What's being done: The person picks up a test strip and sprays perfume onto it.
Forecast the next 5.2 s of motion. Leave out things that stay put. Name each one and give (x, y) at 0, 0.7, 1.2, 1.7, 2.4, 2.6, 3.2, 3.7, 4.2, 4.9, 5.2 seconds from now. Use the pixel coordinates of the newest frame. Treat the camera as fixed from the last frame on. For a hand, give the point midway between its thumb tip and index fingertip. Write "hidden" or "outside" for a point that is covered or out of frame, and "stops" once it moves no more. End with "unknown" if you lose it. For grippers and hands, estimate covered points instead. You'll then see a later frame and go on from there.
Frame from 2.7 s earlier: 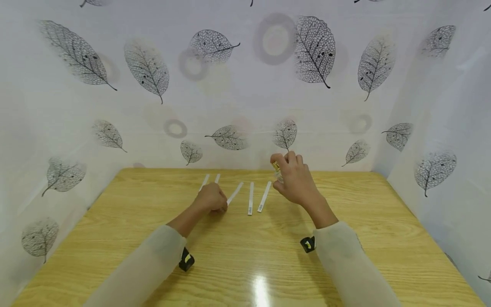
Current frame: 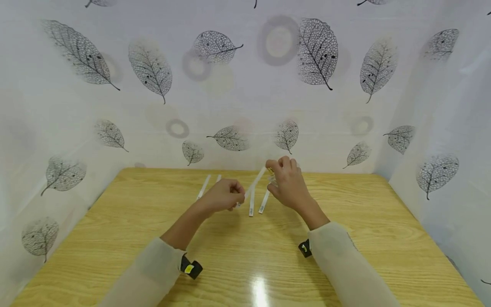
white paper test strip: (252, 186) (254, 187) (254, 187) (254, 187) (254, 187) (253, 188) (250, 188) (240, 186) (230, 188) stops
left hand: (243, 198) (245, 199) (245, 200) (244, 201) (245, 200) (245, 201) (241, 200) (234, 196) (226, 195) (224, 197) (222, 198)

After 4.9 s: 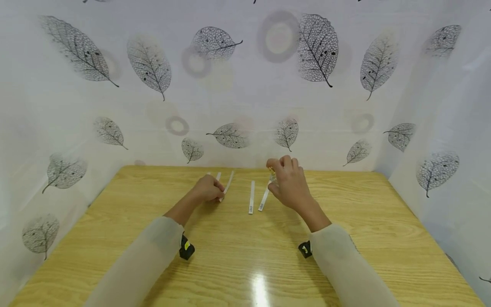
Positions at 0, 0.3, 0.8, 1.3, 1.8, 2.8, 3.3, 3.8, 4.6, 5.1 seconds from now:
left hand: (223, 194) (222, 195) (221, 196) (225, 194) (236, 197) (250, 212) (249, 214) (238, 210) stops

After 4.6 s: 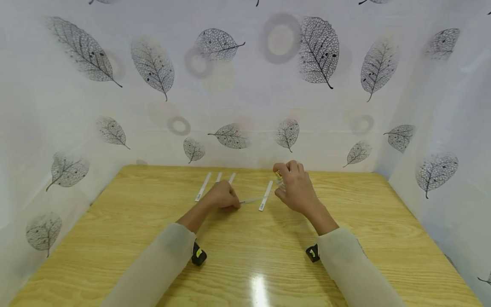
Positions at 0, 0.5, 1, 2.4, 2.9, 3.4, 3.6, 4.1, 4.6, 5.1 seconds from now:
white paper test strip: (250, 201) (251, 201) (252, 191) (253, 184) stops

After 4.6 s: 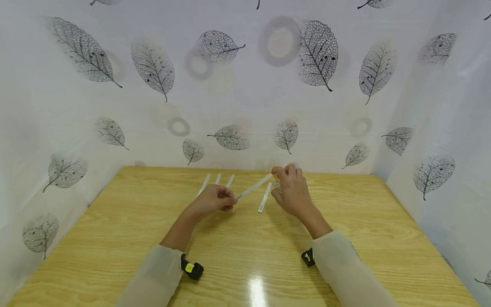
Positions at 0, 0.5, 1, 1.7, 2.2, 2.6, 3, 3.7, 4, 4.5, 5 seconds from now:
white paper test strip: (254, 186) (254, 186) (255, 186) (254, 187) (251, 186) (246, 182) (244, 181) (241, 187) (242, 188) (242, 188) (247, 179)
left hand: (235, 202) (236, 202) (235, 202) (234, 202) (233, 202) (231, 197) (231, 195) (231, 198) (231, 198) (233, 194) (245, 198)

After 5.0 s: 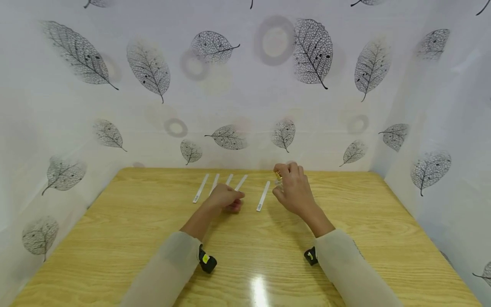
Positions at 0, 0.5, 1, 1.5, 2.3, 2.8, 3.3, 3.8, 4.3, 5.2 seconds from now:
white paper test strip: (263, 196) (263, 196) (263, 196) (263, 195) (266, 197) (267, 195) (268, 184) stops
left hand: (243, 197) (251, 202) (257, 208) (259, 211) (255, 210) (256, 203) (255, 200) (255, 199) (256, 198) (260, 201)
right hand: (276, 179) (275, 180) (274, 180) (273, 180) (277, 177) (282, 176) (283, 174) stops

